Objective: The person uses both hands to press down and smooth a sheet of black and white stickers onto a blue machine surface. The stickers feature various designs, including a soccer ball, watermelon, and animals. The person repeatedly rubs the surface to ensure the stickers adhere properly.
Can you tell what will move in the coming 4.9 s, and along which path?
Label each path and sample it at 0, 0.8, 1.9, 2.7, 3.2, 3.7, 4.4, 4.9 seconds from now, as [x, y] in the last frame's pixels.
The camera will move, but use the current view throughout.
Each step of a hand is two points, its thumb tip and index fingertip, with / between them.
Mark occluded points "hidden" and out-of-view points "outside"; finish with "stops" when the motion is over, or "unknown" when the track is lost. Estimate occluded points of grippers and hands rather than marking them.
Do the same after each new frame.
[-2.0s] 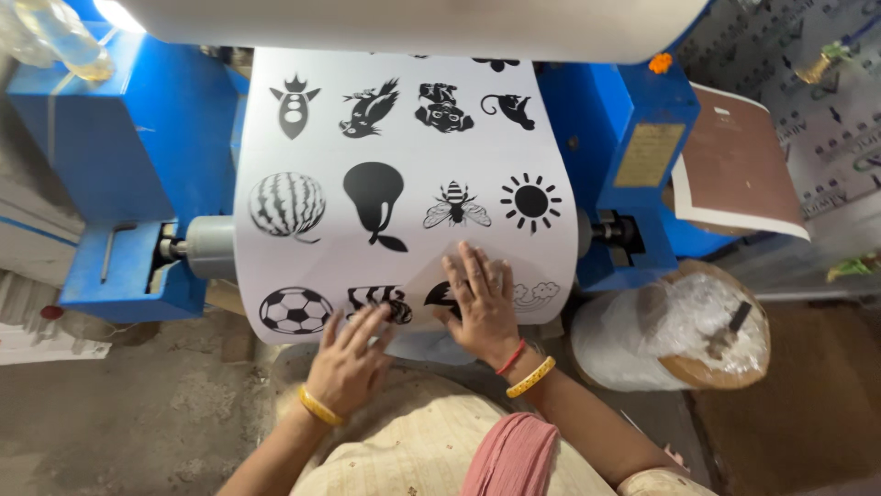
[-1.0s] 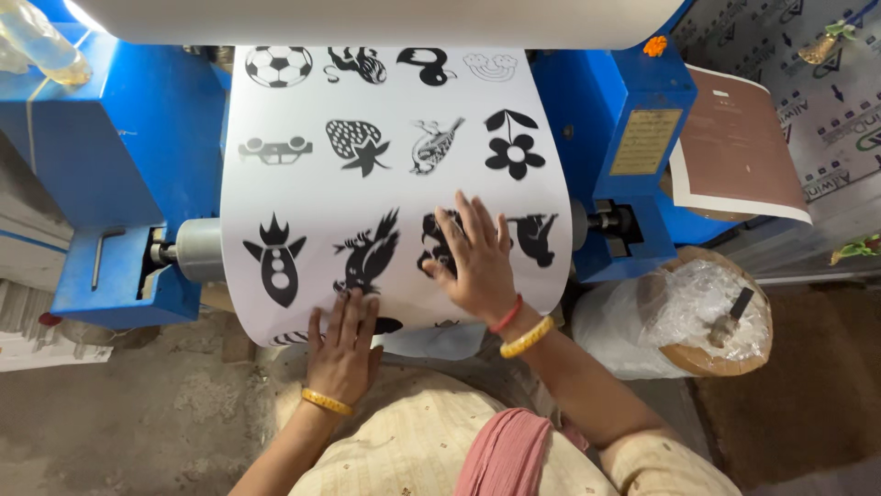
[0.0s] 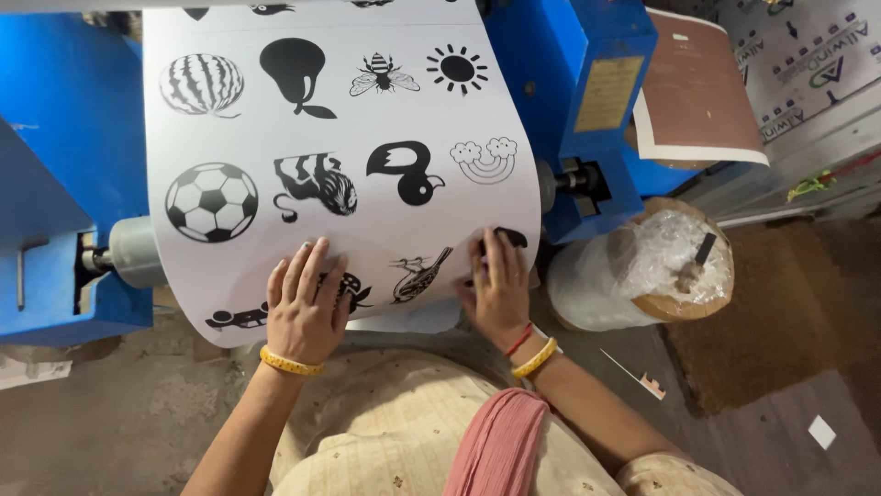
roll of white sheet printed with black pictures: [341, 179] [349, 182] [350, 178] [347, 173] [352, 177] [348, 182] [352, 179] [359, 188]
left hand: [345, 289]/[342, 254] [334, 288]/[323, 248] [329, 306]/[319, 271] [341, 293]/[329, 256] [323, 252]/[290, 206] [344, 264]/[313, 214] [339, 345]/[325, 307] [360, 249]/[335, 206]
right hand: [454, 279]/[474, 238] [487, 200]/[508, 161] [451, 189]/[466, 150] [505, 265]/[491, 223] [576, 217]/[499, 200] [418, 297]/[408, 267] [390, 262]/[395, 207] [430, 338]/[423, 302]

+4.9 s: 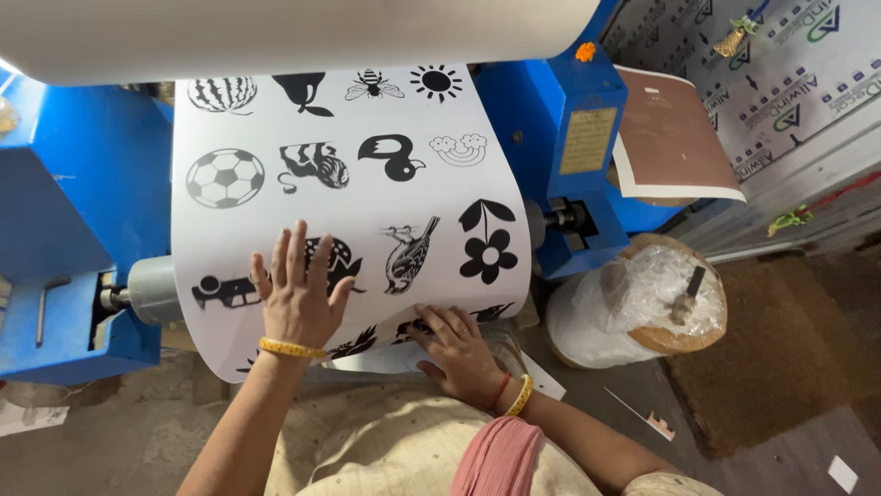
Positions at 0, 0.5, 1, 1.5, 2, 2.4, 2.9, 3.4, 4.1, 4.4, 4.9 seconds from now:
roll of white sheet printed with black pictures: [350, 220] [342, 212] [344, 208] [343, 208] [340, 207] [346, 209] [348, 210] [348, 214] [345, 200] stops
left hand: [350, 278]/[326, 238] [351, 349]/[336, 306] [333, 364]/[319, 327] [343, 278]/[321, 238] [343, 356]/[332, 315] [334, 376]/[332, 343] [338, 287]/[315, 246] [343, 368]/[335, 325] [353, 281]/[338, 241] [366, 301]/[355, 257] [355, 384]/[355, 346]
right hand: [420, 365]/[413, 329] [394, 299]/[393, 264] [391, 304]/[397, 251] [412, 365]/[411, 322] [387, 263]/[394, 214] [387, 283]/[392, 231] [413, 352]/[412, 310] [398, 282]/[404, 234] [420, 343]/[417, 303] [434, 336]/[435, 299] [386, 246]/[394, 195]

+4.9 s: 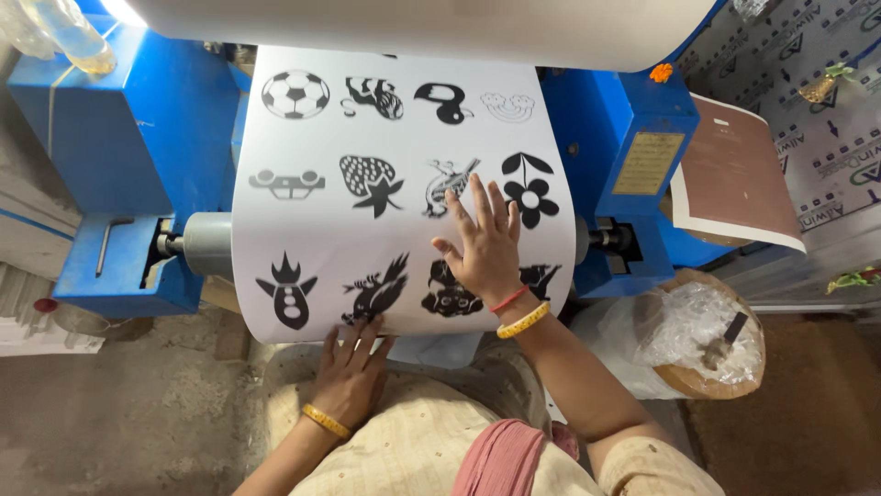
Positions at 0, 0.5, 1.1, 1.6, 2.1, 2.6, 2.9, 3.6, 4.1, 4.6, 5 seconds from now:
left hand: [382, 373]/[387, 337] [383, 293]/[379, 261] [386, 305]/[375, 263] [372, 370]/[373, 333] [393, 259]/[382, 215] [403, 283]/[388, 232] [389, 335]/[388, 285] [387, 290]/[379, 257] [413, 235]/[381, 184] [399, 343]/[379, 288] [386, 354]/[382, 316]
right hand: [433, 244]/[449, 196] [441, 322]/[451, 276] [459, 309]/[473, 263] [438, 270]/[456, 222] [446, 351]/[456, 307] [458, 310]/[470, 265] [429, 209]/[445, 159] [427, 285]/[442, 233] [450, 331]/[459, 293] [429, 219]/[450, 170] [431, 279]/[451, 225]

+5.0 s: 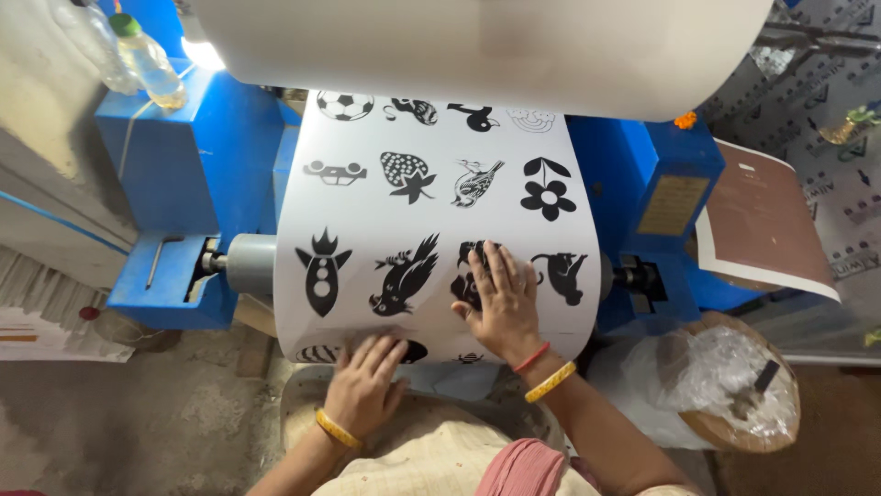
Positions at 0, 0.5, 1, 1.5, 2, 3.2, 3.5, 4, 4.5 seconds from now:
left hand: [405, 376]/[403, 338] [433, 273]/[412, 222] [418, 354]/[408, 301] [400, 373]/[397, 336] [426, 309]/[410, 257] [435, 276]/[413, 227] [435, 298]/[414, 245] [412, 380]/[410, 332] [427, 316]/[421, 276]
right hand: [452, 305]/[474, 253] [461, 377]/[470, 331] [470, 284]/[490, 239] [464, 310]/[484, 262] [473, 368]/[483, 332] [459, 366]/[479, 315] [475, 354]/[490, 311] [457, 253]/[487, 207] [458, 352]/[483, 296]

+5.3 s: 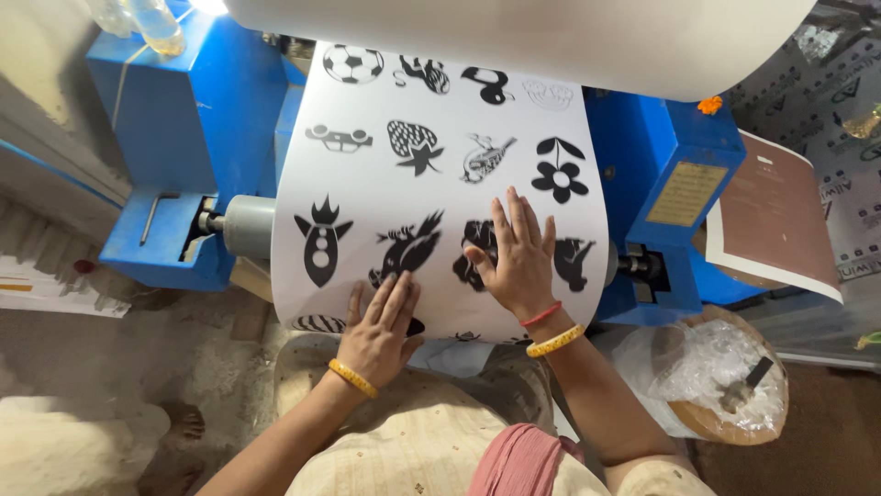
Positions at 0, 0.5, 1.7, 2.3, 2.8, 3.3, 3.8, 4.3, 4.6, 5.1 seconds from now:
left hand: [420, 337]/[413, 285] [418, 324]/[416, 288] [408, 351]/[410, 310] [445, 256]/[428, 201] [419, 340]/[418, 293] [418, 296]/[414, 255] [432, 294]/[422, 242] [405, 371]/[411, 323] [401, 354]/[410, 314] [434, 259]/[415, 204]
right hand: [468, 252]/[497, 203] [461, 316]/[487, 265] [464, 292]/[487, 243] [480, 336]/[494, 296] [475, 270]/[499, 224] [467, 340]/[484, 299] [483, 326]/[496, 286] [458, 202]/[482, 157] [457, 259]/[477, 209] [462, 346]/[475, 299]

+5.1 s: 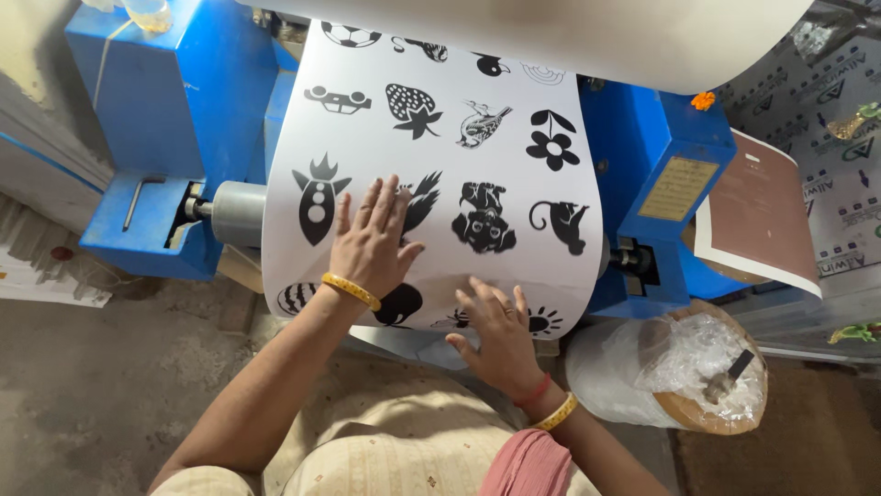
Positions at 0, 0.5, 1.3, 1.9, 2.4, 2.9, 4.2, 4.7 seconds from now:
roll of white sheet printed with black pictures: [434, 187] [432, 180] [432, 183] [432, 185] [434, 179] [436, 171] [411, 157] [502, 255]
left hand: [421, 248]/[403, 190] [399, 326]/[390, 273] [421, 259]/[403, 204] [402, 329]/[394, 273] [389, 340]/[387, 305] [448, 198]/[424, 142] [340, 267]/[320, 220] [560, 326]/[558, 268]
right hand: [450, 337]/[462, 289] [455, 224]/[485, 172] [450, 334]/[473, 283] [469, 243]/[500, 195] [455, 267]/[489, 214] [458, 332]/[477, 287] [498, 179]/[520, 143] [557, 300]/[583, 275]

